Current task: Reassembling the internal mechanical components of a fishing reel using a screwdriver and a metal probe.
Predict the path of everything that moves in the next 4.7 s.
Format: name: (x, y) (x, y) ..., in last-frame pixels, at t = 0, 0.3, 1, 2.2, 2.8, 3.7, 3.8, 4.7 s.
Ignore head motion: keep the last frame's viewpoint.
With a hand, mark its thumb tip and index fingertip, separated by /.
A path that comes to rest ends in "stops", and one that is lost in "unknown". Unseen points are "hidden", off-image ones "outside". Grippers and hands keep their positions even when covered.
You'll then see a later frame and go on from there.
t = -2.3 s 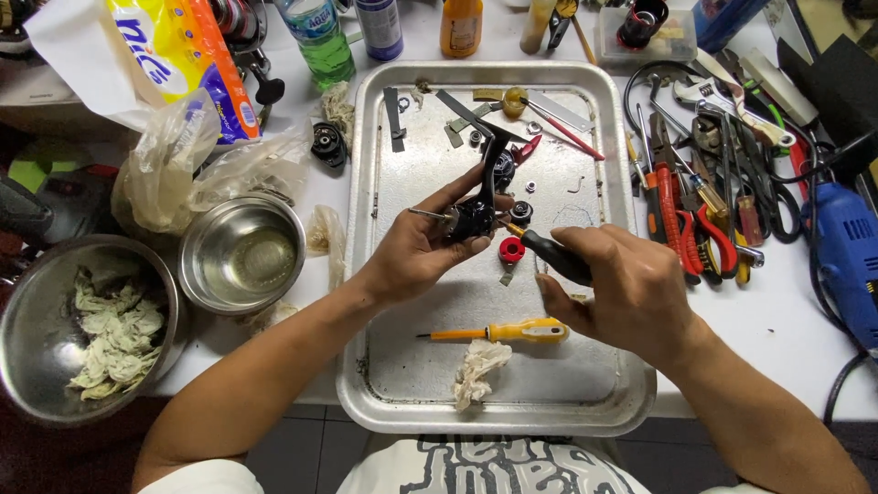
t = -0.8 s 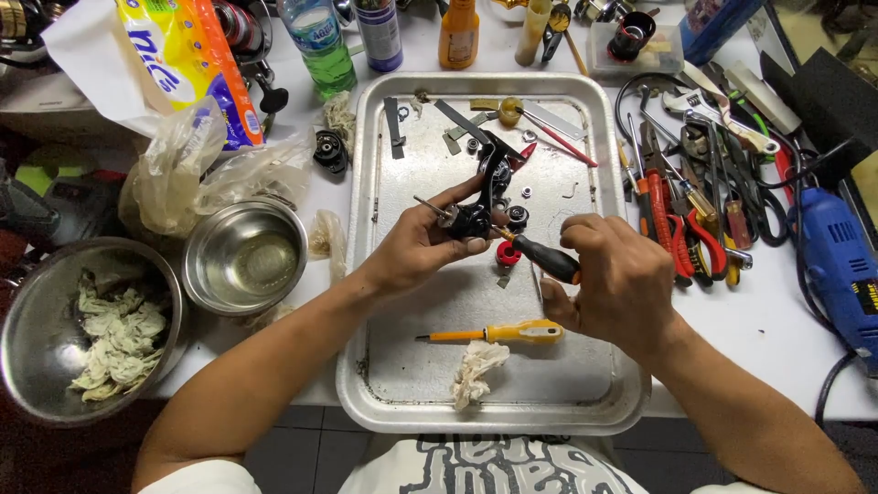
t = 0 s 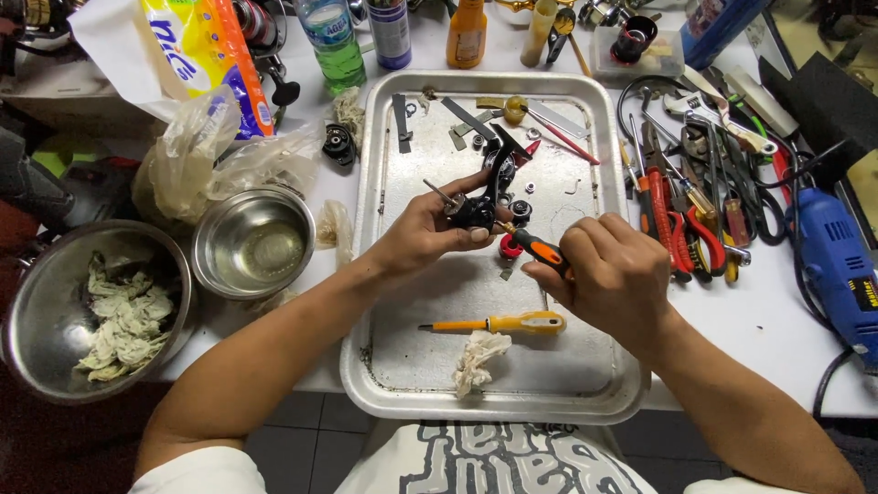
right hand: (532, 269)/(572, 264) (532, 272)/(562, 239) (533, 269)/(572, 269) (531, 267)/(570, 257) (525, 274)/(555, 256) (524, 268)/(565, 268) (521, 269)/(560, 263) (525, 266)/(557, 271)

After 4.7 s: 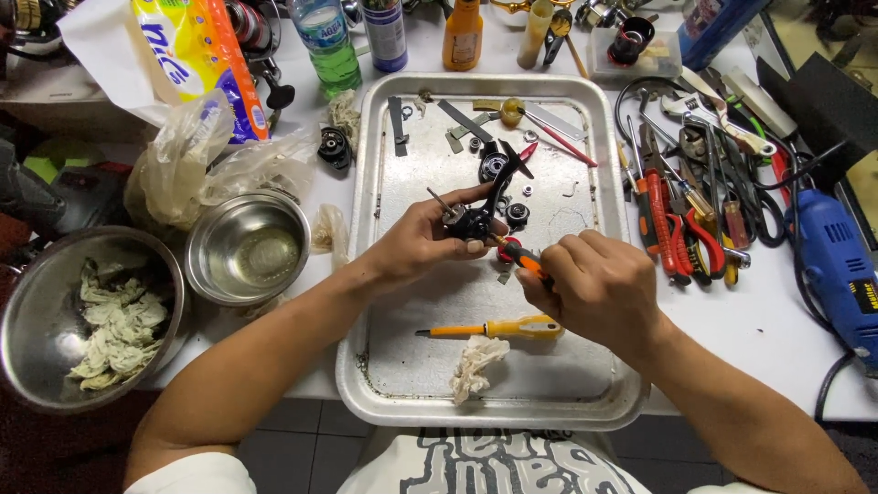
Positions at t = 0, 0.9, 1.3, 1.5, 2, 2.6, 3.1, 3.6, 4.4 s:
right hand: (522, 271)/(555, 275) (518, 277)/(548, 262) (521, 277)/(556, 267) (523, 286)/(545, 259) (520, 276)/(549, 252) (521, 280)/(539, 243) (517, 281)/(550, 267) (519, 274)/(555, 264) (514, 272)/(543, 271)

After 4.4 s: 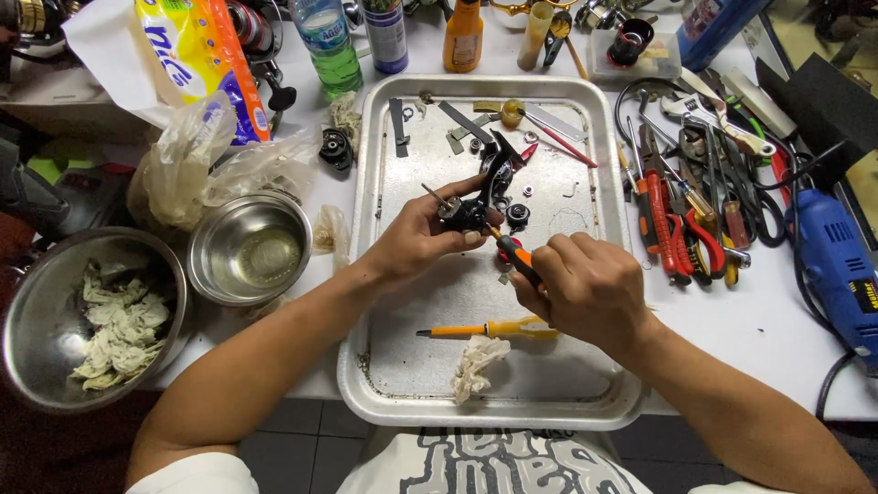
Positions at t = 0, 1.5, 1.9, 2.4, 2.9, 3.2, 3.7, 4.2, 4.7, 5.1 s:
black fishing reel body: (471, 213) (460, 201) (459, 212) (470, 224) (468, 219) (472, 226) (472, 231) (460, 209) (347, 119) (322, 117)
black and orange screwdriver: (523, 259) (641, 159) (623, 147) (616, 155) (615, 165) (598, 207) (589, 237) (582, 236) (570, 226) (472, 223)
left hand: (479, 238)/(489, 177) (464, 228)/(464, 191) (447, 194)/(470, 177) (458, 196)/(477, 174) (457, 188)/(488, 197) (462, 193)/(476, 191) (464, 197)/(488, 197) (458, 200)/(427, 133) (342, 109)/(328, 100) (313, 102)/(300, 84)
right hand: (514, 272)/(543, 271) (667, 169)/(642, 168) (638, 177)/(644, 157) (637, 169)/(591, 160) (629, 181)/(600, 172) (571, 234)/(559, 199) (538, 247)/(529, 234) (541, 246)/(527, 193) (544, 232)/(515, 215) (455, 228)/(433, 214)

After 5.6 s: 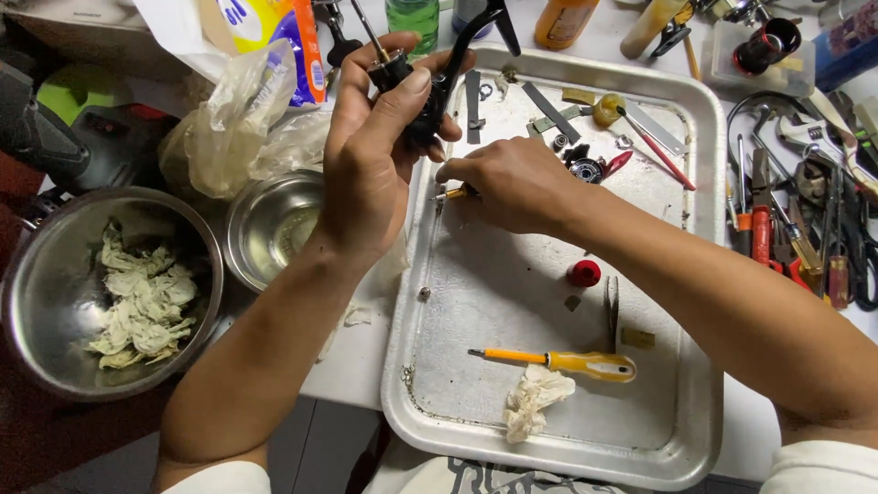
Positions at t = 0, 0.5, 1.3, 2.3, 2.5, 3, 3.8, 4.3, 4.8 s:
black fishing reel body: (425, 104) (432, 107) (437, 111) (539, 197) (538, 200) (535, 207) (530, 206) (532, 209) (538, 212)
black and orange screwdriver: (464, 192) (460, 201) (451, 192) (633, 238) (627, 248) (622, 254) (616, 253) (610, 254) (639, 261)
left hand: (421, 81)/(410, 51) (431, 86)/(423, 54) (437, 93)/(438, 52) (574, 227)/(546, 133) (576, 233)/(543, 143) (568, 231)/(537, 152) (570, 234)/(533, 145) (573, 232)/(535, 141) (568, 234)/(550, 154)
right hand: (460, 204)/(442, 182) (466, 182)/(467, 190) (451, 185)/(459, 174) (588, 240)/(584, 230) (586, 243)/(587, 231) (586, 246)/(582, 236) (585, 243)/(588, 229) (578, 247)/(581, 235) (598, 252)/(599, 244)

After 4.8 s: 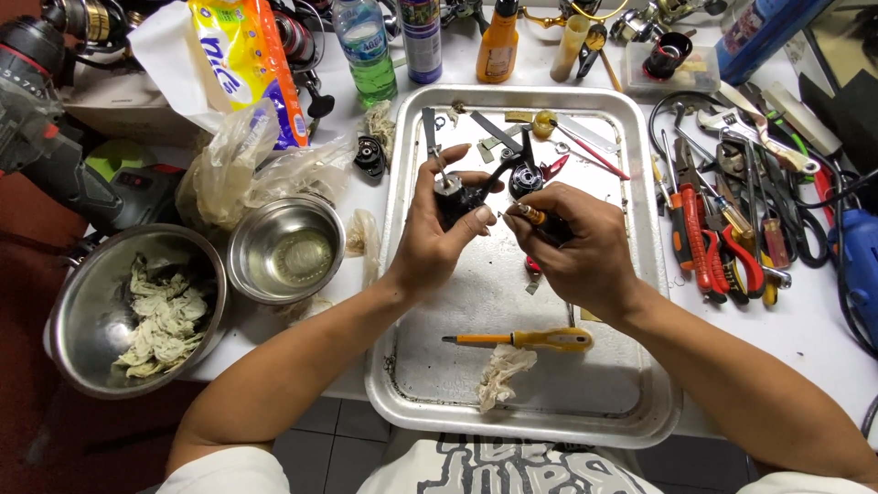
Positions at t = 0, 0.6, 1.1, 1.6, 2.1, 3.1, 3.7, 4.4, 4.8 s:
black fishing reel body: (462, 198) (490, 220) (491, 222) (499, 235) (500, 232) (505, 241) (504, 242) (495, 217) (493, 217)
black and orange screwdriver: (545, 224) (539, 231) (541, 228) (557, 222) (558, 214) (564, 223) (559, 225) (565, 223) (558, 234)
left hand: (489, 212)/(465, 151) (506, 241)/(506, 172) (509, 244)/(518, 186) (514, 264)/(514, 231) (515, 249)/(520, 228) (510, 252)/(521, 239) (507, 250)/(523, 236) (509, 235)/(516, 203) (509, 236)/(510, 209)
right hand: (512, 221)/(510, 214) (508, 222)/(509, 213) (511, 231)/(514, 212) (529, 226)/(553, 216) (531, 223)/(547, 211) (531, 235)/(567, 221) (527, 230)/(568, 227) (554, 229)/(544, 205) (540, 244)/(537, 214)

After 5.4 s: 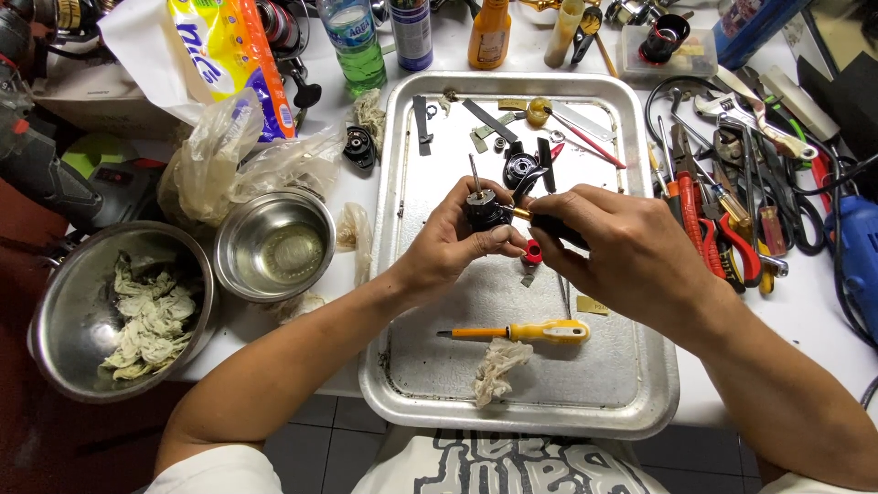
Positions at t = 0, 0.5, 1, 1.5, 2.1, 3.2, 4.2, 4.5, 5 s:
black fishing reel body: (490, 211) (489, 211) (489, 211) (491, 213) (489, 210) (481, 218) (478, 215) (481, 219) (432, 161)
black and orange screwdriver: (556, 226) (550, 224) (548, 221) (546, 222) (546, 226) (532, 245) (546, 246) (531, 249) (537, 206)
left hand: (508, 231)/(507, 201) (508, 230)/(505, 201) (509, 229)/(505, 199) (511, 230)/(507, 199) (507, 231)/(507, 194) (489, 234)/(471, 215) (481, 236)/(472, 214) (499, 228)/(483, 213) (455, 175)/(426, 150)
right hand: (536, 232)/(534, 207) (533, 228)/(530, 198) (529, 225)/(545, 219) (531, 220)/(557, 230) (526, 232)/(551, 232) (526, 243)/(531, 257) (513, 259)/(527, 254) (526, 227)/(522, 279) (537, 215)/(525, 212)

